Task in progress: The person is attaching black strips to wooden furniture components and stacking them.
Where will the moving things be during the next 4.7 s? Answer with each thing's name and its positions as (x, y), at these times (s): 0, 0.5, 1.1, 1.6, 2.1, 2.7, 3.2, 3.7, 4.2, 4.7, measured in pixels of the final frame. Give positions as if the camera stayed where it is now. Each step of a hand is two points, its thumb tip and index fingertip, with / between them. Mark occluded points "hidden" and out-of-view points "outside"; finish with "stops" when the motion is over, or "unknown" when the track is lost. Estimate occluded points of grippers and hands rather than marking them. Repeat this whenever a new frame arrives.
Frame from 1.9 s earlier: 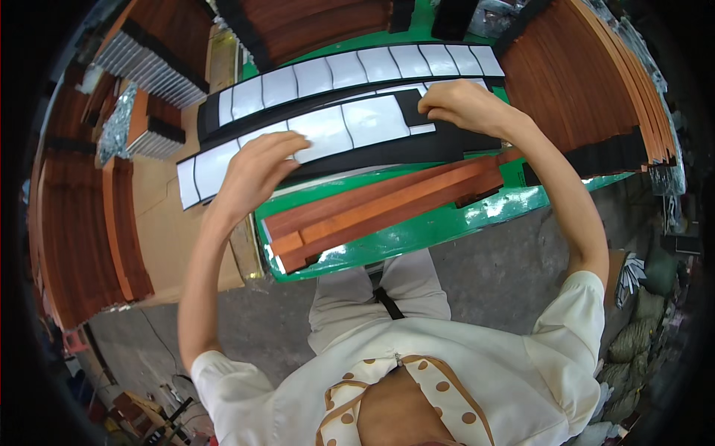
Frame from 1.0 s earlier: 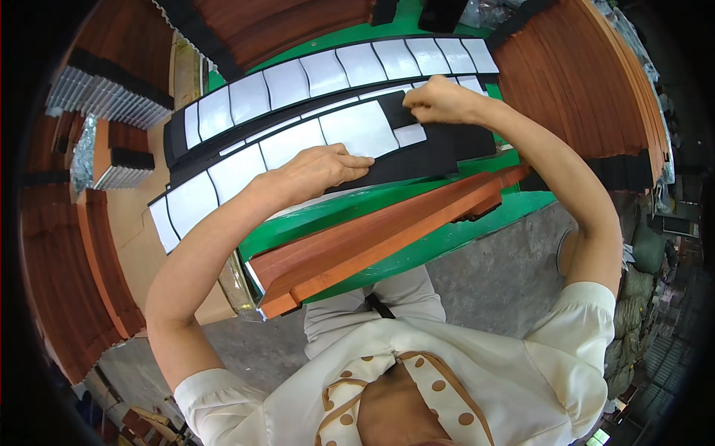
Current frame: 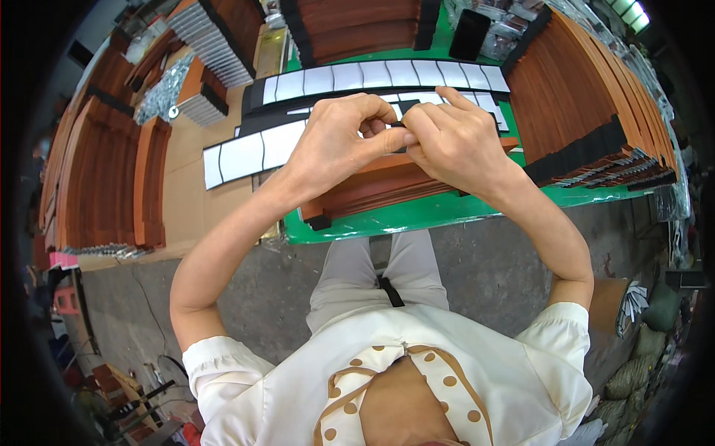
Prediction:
notched wooden slat: (393, 166) (393, 166) (419, 157) (392, 168) stops
black adhesive strip: (399, 126) (364, 180) (527, 142) (489, 145) (480, 145) (479, 144) (480, 146) (483, 144) (483, 144) hidden
left hand: (402, 136)/(390, 124) (344, 196)/(343, 173) (380, 175)/(392, 147) (468, 160)/(465, 137) (469, 154)/(465, 144) (469, 154)/(465, 141) (473, 156)/(467, 142) (474, 153)/(469, 142) (473, 154)/(468, 143) (475, 157)/(487, 147)
right hand: (414, 129)/(417, 128) (380, 195)/(368, 171) (527, 152)/(526, 138) (500, 151)/(497, 139) (492, 150)/(487, 139) (491, 149)/(485, 140) (490, 152)/(486, 140) (497, 150)/(493, 138) (497, 149)/(493, 138) (493, 137)/(488, 133)

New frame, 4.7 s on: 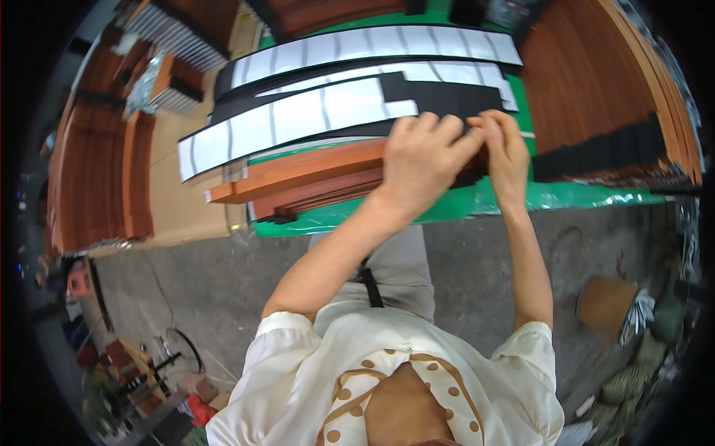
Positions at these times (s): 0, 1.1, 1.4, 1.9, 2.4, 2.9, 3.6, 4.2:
notched wooden slat: (352, 158) (310, 177) stops
black adhesive strip: hidden hidden (234, 90) (237, 91) (239, 94) (239, 96) (247, 80) (206, 120)
long black-and-white adhesive sheet: (374, 41) (374, 41) (374, 41) (368, 50) (367, 51) (364, 49) (365, 49) (359, 46)
left hand: (459, 148)/(475, 135) (202, 130)/(202, 119) (225, 95)/(223, 90) (231, 91)/(235, 94) (233, 82)/(239, 92) (235, 83)/(239, 92) (226, 88)/(225, 90) (200, 135)/(211, 126)
right hand: (487, 122)/(482, 116) (295, 73)/(291, 71) (244, 87)/(243, 86) (238, 92)/(251, 94) (239, 100)/(251, 97) (237, 104)/(252, 101) (247, 81)/(252, 82) (218, 111)/(201, 108)

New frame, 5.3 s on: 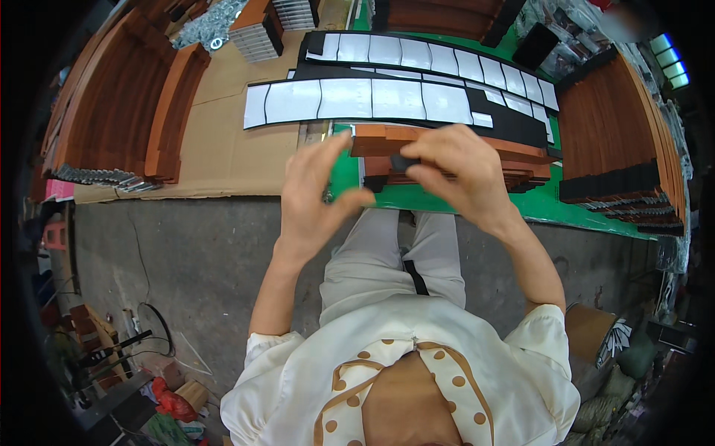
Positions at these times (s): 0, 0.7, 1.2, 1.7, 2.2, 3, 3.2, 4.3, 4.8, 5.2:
notched wooden slat: (458, 142) (467, 140) (467, 141) (457, 139) (476, 141) (456, 143) (457, 153) stops
notched wooden slat: (173, 108) (173, 108) (173, 108) (173, 108) (173, 108) (173, 108) (173, 108) (194, 85) (491, 55) (485, 140)
black adhesive strip: (555, 154) (542, 145) (542, 146) (546, 147) (568, 151) hidden hidden hidden hidden hidden
black adhesive strip: (403, 163) (373, 131) (372, 132) (376, 131) (368, 129) hidden hidden hidden hidden hidden
left hand: (360, 185)/(344, 137) (365, 146)/(359, 127) (363, 145)/(356, 127) (360, 143)/(362, 124) (347, 141)/(360, 124) (356, 172)/(349, 149) (360, 181)/(354, 156) (211, 115)/(191, 110) (435, 162)/(377, 95) (387, 144)/(364, 104)
right hand: (415, 174)/(412, 151) (383, 141)/(374, 122) unknown

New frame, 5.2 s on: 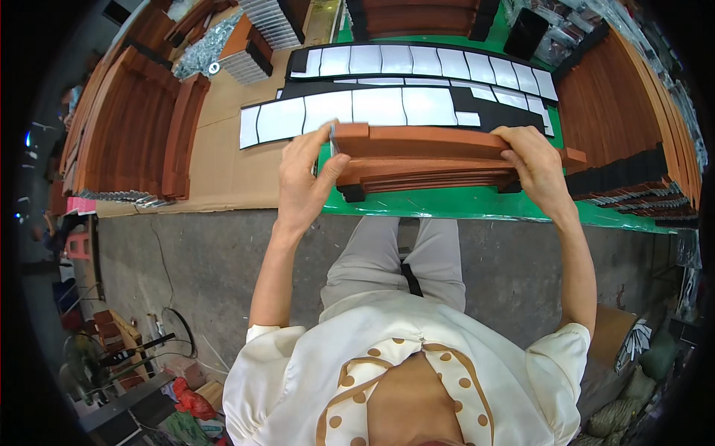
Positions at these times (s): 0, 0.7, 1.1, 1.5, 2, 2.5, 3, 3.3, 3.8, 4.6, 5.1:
notched wooden slat: (452, 142) (429, 146) (429, 146) (429, 146) (429, 146) (429, 146) (464, 142) (462, 140) (463, 140) (467, 141) (469, 154)
black adhesive strip: hidden (295, 66) (295, 66) (295, 73) (284, 55) (304, 113) (351, 132) (349, 135) stops
left hand: (349, 157)/(326, 121) (301, 118)/(296, 95) (305, 96)/(302, 84) (307, 95)/(303, 85) (288, 74)/(283, 67) (318, 129)/(314, 114) (349, 154)/(341, 132) (348, 151)/(342, 134) (350, 152)/(341, 136) (336, 157)/(342, 133) (370, 108)/(387, 97)
right hand: (507, 150)/(502, 132) (452, 87)/(440, 67) (318, 74)/(313, 71) (310, 78)/(312, 73) (311, 59)/(309, 56) (340, 127)/(327, 105) (374, 143)/(366, 126) (369, 144)/(361, 128) (368, 146)/(362, 129) (376, 156)/(363, 138) (475, 96)/(471, 90)

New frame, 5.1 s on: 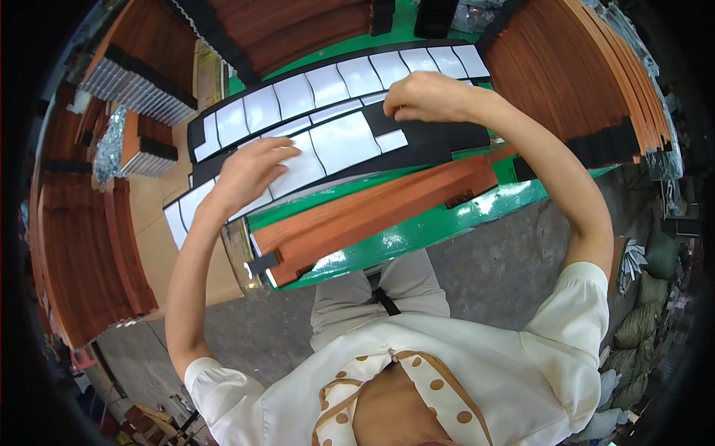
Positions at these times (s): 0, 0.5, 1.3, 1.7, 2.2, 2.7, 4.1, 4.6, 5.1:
notched wooden slat: (397, 210) (397, 210) (397, 210) (384, 195) (382, 193) (383, 192) (387, 194) (371, 181) (375, 190)
black adhesive strip: (264, 263) (264, 263) (264, 263) (293, 269) (292, 265) (292, 261) (308, 263) (264, 255) hidden
black adhesive strip: (385, 126) (383, 134) (493, 100) (507, 144) (486, 147) (484, 148) hidden (501, 143) hidden
left hand: (283, 173)/(296, 153) (352, 187)/(375, 164) (359, 135)/(371, 122) (480, 172)/(478, 151) (475, 162)/(468, 150) (474, 162)/(470, 150) (475, 160)/(489, 149) (467, 189)/(490, 167) (265, 269)/(254, 253)
right hand: (395, 115)/(389, 108) (394, 140)/(392, 126) (498, 112)/(492, 102) (514, 155)/(511, 137) (497, 154)/(492, 138) (495, 154)/(490, 141) (494, 138)/(487, 120) (515, 122)/(500, 111) (508, 151)/(503, 134)

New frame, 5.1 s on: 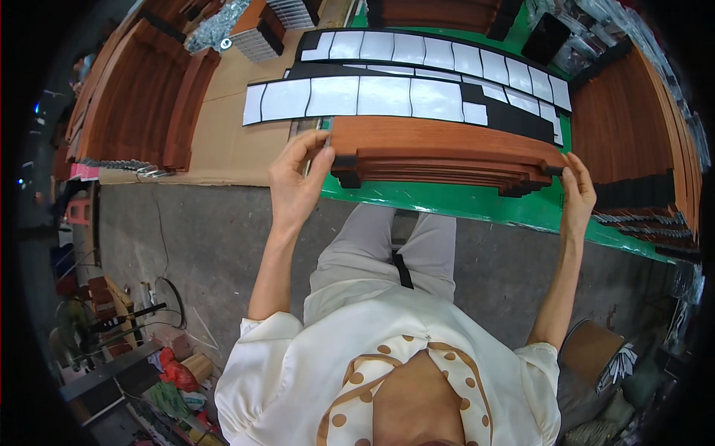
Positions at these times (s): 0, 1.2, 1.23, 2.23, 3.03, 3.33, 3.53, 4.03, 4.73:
notched wooden slat: (452, 139) (441, 181) (442, 181) (433, 207) (427, 210) (425, 211) (428, 213) (430, 208) (402, 272)
stack of wooden slats: (445, 171) (447, 171) (447, 172) (443, 168) (433, 166) (432, 171) (431, 168) (433, 167) (396, 264)
left hand: (330, 153)/(326, 138) (310, 130)/(329, 151) (312, 132)/(329, 153) (311, 148)/(320, 130) (308, 140)/(328, 122) (316, 144)/(333, 137) (318, 141)/(336, 128) (328, 142)/(338, 128) (295, 255)/(318, 260)
right hand: (567, 168)/(568, 155) (548, 152)/(523, 172) (545, 154)/(522, 174) (546, 192)/(533, 167) (554, 190)/(543, 169) (545, 185)/(536, 168) (553, 190)/(541, 170) (552, 185)/(541, 167) (518, 219)/(492, 223)

